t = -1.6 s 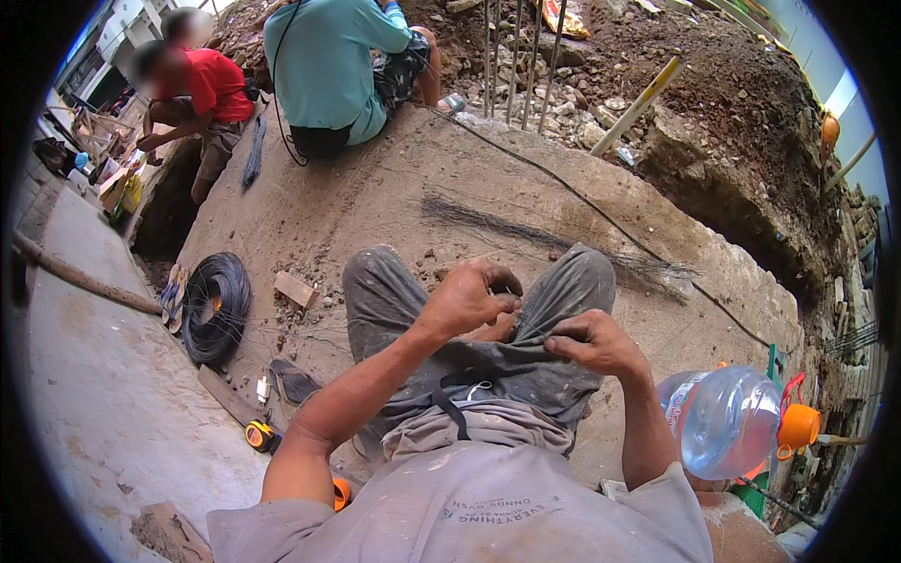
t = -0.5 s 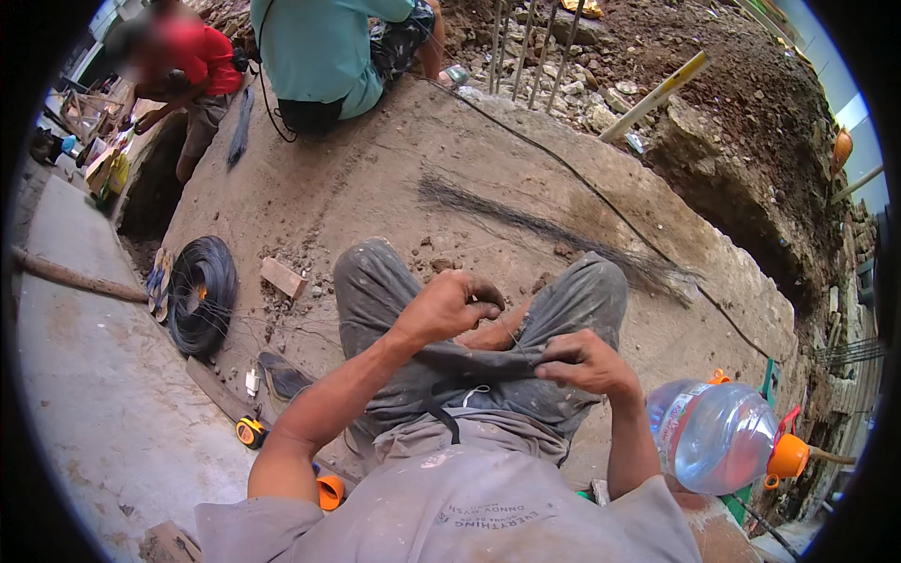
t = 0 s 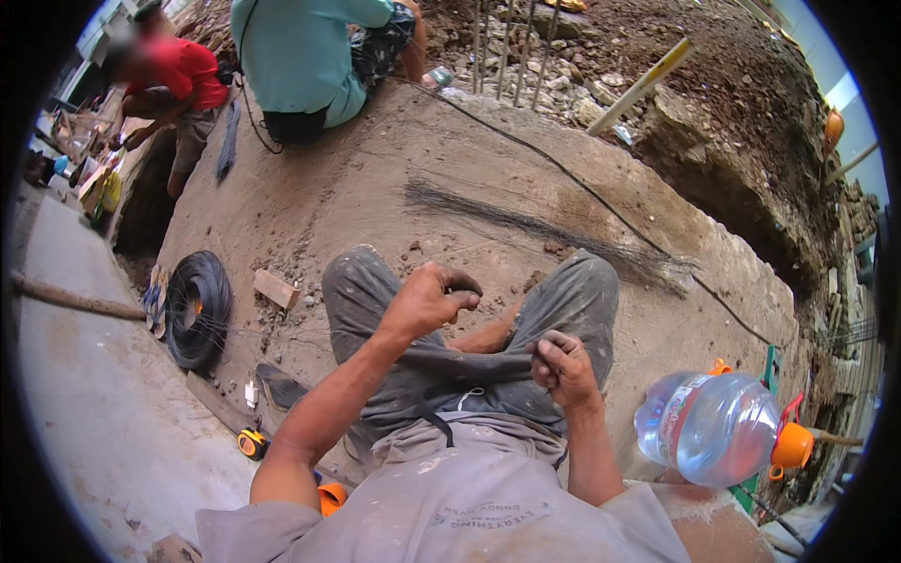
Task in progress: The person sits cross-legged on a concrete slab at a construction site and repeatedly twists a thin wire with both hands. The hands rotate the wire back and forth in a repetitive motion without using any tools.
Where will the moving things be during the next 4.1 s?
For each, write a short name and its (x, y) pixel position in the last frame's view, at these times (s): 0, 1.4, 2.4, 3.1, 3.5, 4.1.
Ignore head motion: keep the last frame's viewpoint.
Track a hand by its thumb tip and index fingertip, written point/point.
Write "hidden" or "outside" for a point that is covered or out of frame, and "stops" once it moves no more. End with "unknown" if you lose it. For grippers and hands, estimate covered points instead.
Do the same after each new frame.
thin dark wire: (510, 328) (556, 360) (510, 333) (495, 338) (491, 339) (485, 351)
left hand: (472, 302)/(475, 296) (532, 324)/(536, 316) (484, 305)/(487, 293) (463, 297)/(468, 286) (454, 306)/(460, 296) (445, 318)/(448, 306)
right hand: (539, 344)/(530, 351) (581, 383)/(578, 377) (547, 368)/(546, 358) (527, 374)/(515, 373) (521, 370)/(519, 356) (517, 373)/(520, 371)

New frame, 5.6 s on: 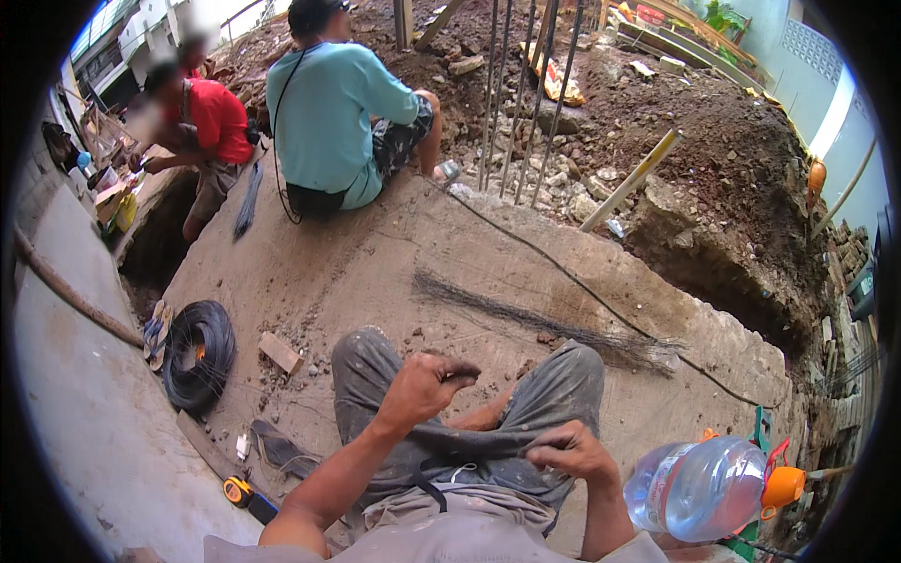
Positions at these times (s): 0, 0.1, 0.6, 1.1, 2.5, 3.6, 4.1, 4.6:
thin dark wire: (504, 419) (502, 419) (506, 395) (510, 406) (518, 421) (526, 421) (513, 403) (515, 419)
left hand: (471, 381)/(474, 373) (468, 386)/(473, 376) (462, 372)/(462, 362) (472, 393)/(476, 382) (495, 399)/(498, 386) (502, 394)/(503, 390) (484, 390)/(484, 385) (493, 403)/(493, 393)
right hand: (531, 453)/(525, 457) (526, 453)/(527, 442) (545, 410)/(531, 421) (535, 424)/(534, 417) (534, 458)/(526, 454) (547, 439)/(539, 443) (533, 408)/(535, 406) (532, 444)/(534, 432)

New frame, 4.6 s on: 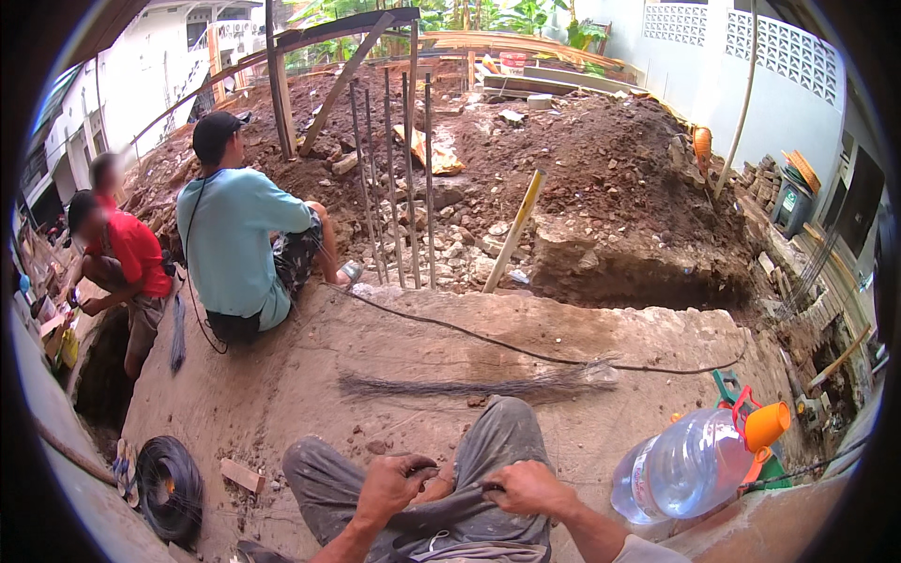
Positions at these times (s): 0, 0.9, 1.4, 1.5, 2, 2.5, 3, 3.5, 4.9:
thin dark wire: (462, 480) (461, 459) (467, 465) (469, 460) (469, 470) (463, 478) (475, 464) (478, 453) (459, 450)
left hand: (432, 472)/(431, 464) (419, 456)/(420, 447) (424, 459)/(423, 451) (424, 457)/(423, 450) (423, 457)/(421, 448) (417, 450)/(415, 445) (412, 448)/(410, 442) (413, 459)/(413, 451) (425, 439)/(427, 434)
right hand: (488, 497)/(487, 486) (493, 461)/(490, 462) (493, 478)/(497, 470) (503, 463)/(503, 463) (501, 485)/(505, 478) (502, 504)/(501, 498) (520, 474)/(517, 481) (523, 452)/(526, 449) (489, 459)/(491, 458)

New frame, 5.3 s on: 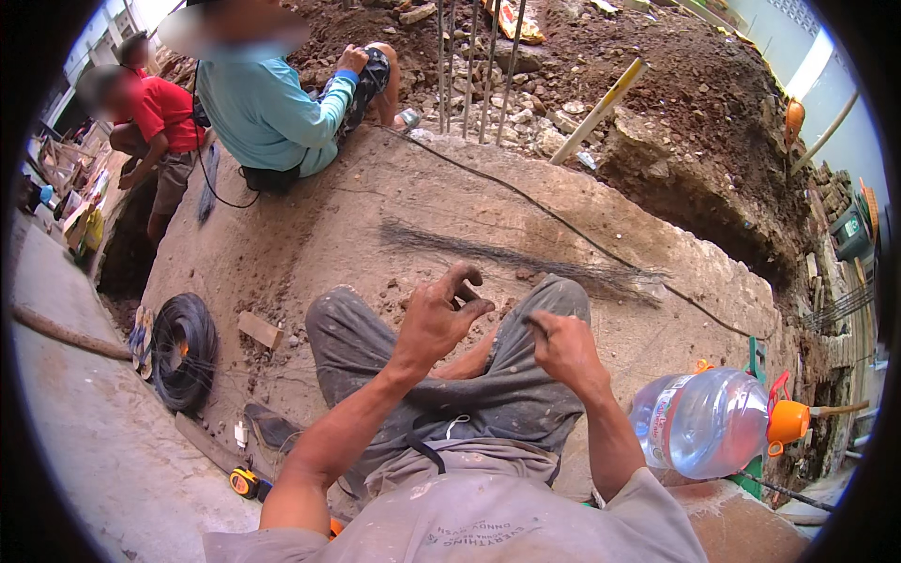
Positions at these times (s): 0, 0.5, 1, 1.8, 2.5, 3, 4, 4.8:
thin dark wire: (512, 314) (503, 326) (507, 295) (502, 282) (511, 280) (510, 293) (504, 266) (491, 269)
left hand: (489, 303)/(480, 293) (476, 294)/(479, 287) (458, 283)/(463, 277) (458, 279)/(456, 286) (451, 278)/(446, 286) (446, 277)/(442, 286) (429, 265)/(424, 282) (418, 268)/(422, 277)
right hand: (532, 329)/(530, 323) (527, 351)/(529, 349) (543, 298)/(542, 297) (538, 291)/(536, 283) (556, 279)/(556, 279) (558, 319)/(562, 318) (554, 253)/(550, 243) (551, 269)/(549, 271)

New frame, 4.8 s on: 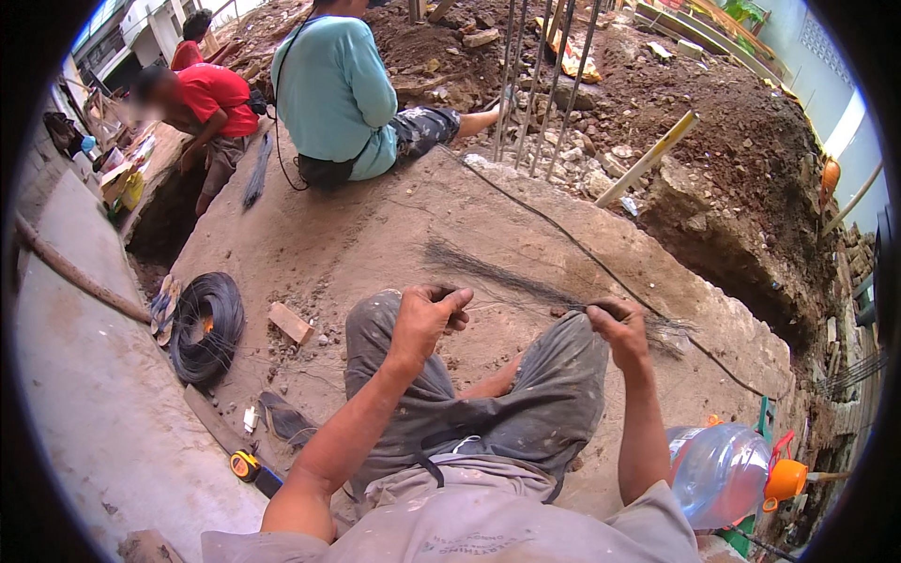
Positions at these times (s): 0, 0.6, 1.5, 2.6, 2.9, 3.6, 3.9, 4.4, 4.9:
thin dark wire: (535, 303) (533, 311) (527, 361) (554, 310) (538, 324) (534, 326) (533, 323) (536, 349) (545, 317)
left hand: (468, 291)/(469, 301) (463, 303)/(465, 315) (499, 330)/(490, 336) (505, 307)/(505, 295) (496, 299)/(480, 279) (490, 293)/(498, 299) (488, 296)/(491, 273) (499, 317)/(501, 317) (488, 309)/(498, 320)
right hand: (590, 311)/(587, 312) (585, 322)/(585, 317) (556, 374)/(553, 367) (596, 321)/(593, 327) (575, 340)/(575, 347) (563, 351)/(562, 353) (565, 346)/(564, 350) (567, 372)/(568, 365) (584, 318)/(591, 323)

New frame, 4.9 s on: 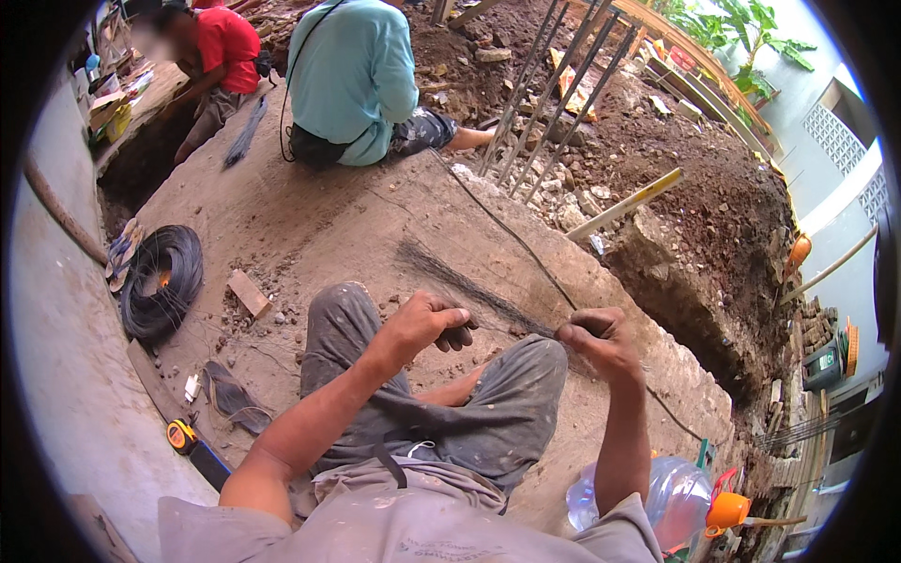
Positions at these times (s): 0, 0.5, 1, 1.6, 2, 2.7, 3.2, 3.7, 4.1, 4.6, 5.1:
thin dark wire: (518, 329) (531, 319) (524, 324) (536, 327) (539, 290) (537, 308) (539, 313) (543, 329) (545, 336) (551, 310) (549, 318)
left hand: (464, 314)/(471, 326) (483, 316)/(483, 316) (474, 301)/(475, 312) (481, 294)/(485, 299) (470, 280)/(475, 286) (467, 296)/(466, 304) (474, 301)/(475, 308) (477, 303)/(475, 311) (465, 291)/(464, 304) (462, 286)/(462, 300) (476, 297)/(476, 312)
right hand: (556, 336)/(560, 342) (565, 318)/(564, 315) (557, 349)/(561, 343) (580, 359)/(576, 353) (589, 303)/(587, 299) (587, 323)/(584, 322) (588, 321)/(587, 319) (594, 345)/(599, 342) (606, 369)/(608, 367) (621, 315)/(627, 317) (606, 322)/(614, 327)

